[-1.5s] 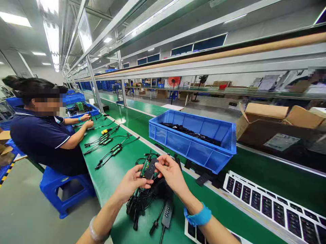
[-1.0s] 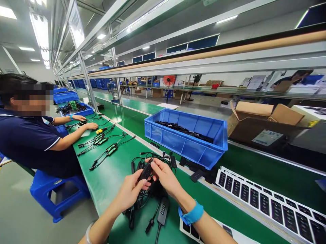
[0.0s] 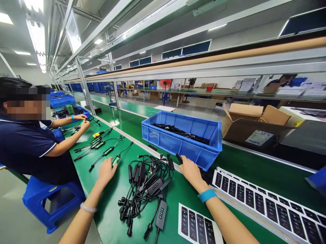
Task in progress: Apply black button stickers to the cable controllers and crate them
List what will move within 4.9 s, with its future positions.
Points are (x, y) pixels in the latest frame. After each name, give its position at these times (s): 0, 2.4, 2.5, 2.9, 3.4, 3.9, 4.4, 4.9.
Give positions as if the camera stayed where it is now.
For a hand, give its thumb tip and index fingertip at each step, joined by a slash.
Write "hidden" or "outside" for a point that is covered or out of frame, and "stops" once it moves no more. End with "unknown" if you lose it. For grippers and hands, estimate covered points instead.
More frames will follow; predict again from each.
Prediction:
cable controller with green board: (116, 161) hidden hidden (113, 163) (154, 184) (166, 198) (165, 192) (160, 190)
black controller cover: (179, 159) (198, 171) (191, 172) (183, 185) (168, 190) (165, 197) (165, 195) (170, 189)
right hand: (182, 165)/(179, 158) (195, 168)/(197, 170) (191, 166)/(191, 167) (181, 171)/(176, 170) (169, 187)/(164, 184) (166, 191)/(166, 186) (168, 189)/(169, 182) (176, 196)/(165, 182)

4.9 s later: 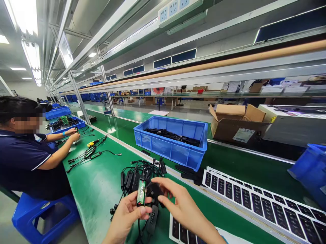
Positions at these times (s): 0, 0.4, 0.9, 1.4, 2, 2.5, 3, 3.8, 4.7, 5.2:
cable controller with green board: (142, 192) (150, 202) (150, 200) (135, 175) hidden hidden hidden hidden hidden hidden
black controller cover: (155, 192) (151, 200) (150, 199) (135, 174) hidden hidden hidden hidden hidden hidden
cable controller with green board: hidden hidden hidden hidden hidden (109, 166) (110, 171) (135, 203) hidden hidden
black controller cover: hidden hidden hidden hidden (184, 171) (169, 182) (164, 192) (136, 201) hidden hidden
left hand: (150, 207)/(149, 193) (158, 221)/(158, 199) (154, 212)/(158, 202) (136, 179)/(135, 167) (103, 159)/(101, 154) (111, 172)/(115, 168) (114, 174)/(114, 167) (142, 224)/(145, 202) (128, 175)/(126, 162) (138, 131)/(135, 130)
right hand: (161, 199)/(151, 185) (152, 192)/(153, 188) (153, 188)/(150, 188) (166, 172)/(161, 166) (187, 174)/(184, 170) (168, 182)/(168, 170) (164, 187)/(167, 184) (137, 190)/(142, 189) (170, 150)/(171, 145) (197, 137)/(198, 139)

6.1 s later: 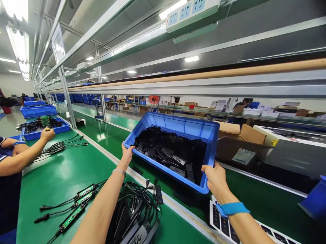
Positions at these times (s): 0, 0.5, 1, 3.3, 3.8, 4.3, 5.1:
blue crate of black covers: (172, 149) (172, 146) (176, 146) (177, 148) (175, 148) (172, 149) (169, 166)
left hand: (131, 142)/(130, 142) (132, 146)/(130, 145) (135, 144)/(128, 141) (168, 162)/(165, 153) (149, 165)/(149, 150) (144, 152)/(143, 149) (80, 199)/(80, 197)

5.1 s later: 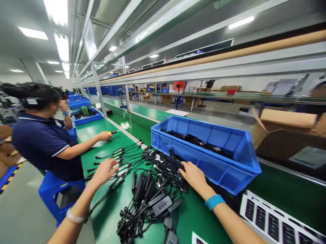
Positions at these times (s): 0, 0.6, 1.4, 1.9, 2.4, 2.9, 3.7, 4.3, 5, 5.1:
cable controller with green board: (117, 182) (127, 175) (154, 206) (154, 203) (154, 201) hidden hidden hidden hidden hidden
black controller cover: (179, 166) (169, 181) (156, 205) (156, 202) (155, 201) hidden hidden hidden hidden hidden
cable controller with green board: hidden hidden (122, 171) (122, 171) (122, 171) (122, 171) (140, 184) (152, 201) (156, 206) (156, 204)
black controller cover: hidden hidden hidden hidden hidden (182, 172) (177, 185) (158, 201) stops
left hand: (120, 167)/(120, 166) (130, 177)/(131, 177) (161, 222)/(164, 211) (157, 212)/(161, 203) (156, 191)/(156, 176) (134, 182)/(135, 175) (142, 187)/(141, 189) (167, 225)/(166, 207) (159, 213)/(164, 208) (159, 213)/(164, 208)
right hand: (183, 170)/(182, 167) (177, 178)/(179, 173) (158, 195)/(159, 186) (159, 184)/(153, 194) (156, 202)/(162, 188) (184, 184)/(179, 181) (172, 179)/(168, 175) (160, 192)/(160, 192) (161, 191)/(156, 192) (160, 189)/(155, 190)

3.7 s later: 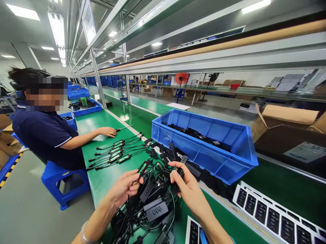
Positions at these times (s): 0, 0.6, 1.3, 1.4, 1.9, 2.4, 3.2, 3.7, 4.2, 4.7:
cable controller with green board: (141, 174) (153, 188) (157, 193) (157, 191) hidden hidden hidden hidden hidden hidden
black controller cover: (177, 174) (159, 188) (158, 190) (158, 189) hidden hidden hidden hidden hidden hidden
cable controller with green board: (124, 159) (124, 159) (124, 159) (124, 159) (124, 158) (136, 161) (162, 188) (161, 186) hidden hidden
black controller cover: hidden hidden hidden hidden (193, 170) (176, 174) (162, 185) (161, 184) hidden hidden
cable controller with green board: hidden hidden hidden hidden hidden (118, 158) (118, 158) (118, 158) (116, 158) (130, 161)
black controller cover: hidden hidden hidden hidden hidden hidden hidden hidden (196, 174) (183, 164)
left hand: (143, 175)/(142, 178) (167, 209)/(166, 194) (159, 199)/(164, 194) (159, 199)/(163, 195) (123, 163)/(120, 160) (138, 169)/(137, 167) (163, 196)/(166, 188) (158, 192)/(161, 190) (124, 164)/(122, 157) (130, 168)/(127, 165)
right hand: (172, 169)/(168, 165) (161, 181)/(160, 180) (162, 180)/(156, 180) (161, 178)/(155, 179) (190, 185)/(188, 180) (183, 170)/(176, 164) (168, 175)/(164, 172) (167, 172)/(162, 179) (198, 180)/(202, 180) (188, 166)/(183, 164)

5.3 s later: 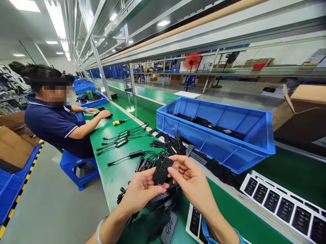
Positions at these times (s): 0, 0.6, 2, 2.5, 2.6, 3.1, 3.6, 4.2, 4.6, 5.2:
cable controller with green board: hidden hidden (122, 141) (156, 159) (161, 164) (163, 171) (163, 169) (162, 170) (145, 156) (137, 157)
black controller cover: hidden hidden (200, 155) (167, 168) (165, 173) (165, 172) (165, 169) (163, 168) (146, 154) (137, 157)
black controller cover: hidden hidden hidden hidden hidden hidden hidden hidden (193, 151) (220, 157)
left hand: (170, 190)/(169, 172) (167, 185)/(168, 177) (129, 144)/(126, 144) (164, 175)/(163, 162) (171, 184)/(171, 172) (173, 188)/(172, 170) (169, 183)/(169, 170) (162, 179)/(167, 172) (147, 160)/(147, 153) (124, 141)/(121, 138)
right hand: (168, 167)/(168, 161) (167, 166)/(168, 157) (208, 159)/(206, 159) (177, 162)/(176, 159) (173, 164)/(171, 165) (171, 162)/(173, 162) (172, 161)/(178, 160) (172, 162)/(165, 162) (194, 156)/(192, 155) (222, 161)/(218, 152)

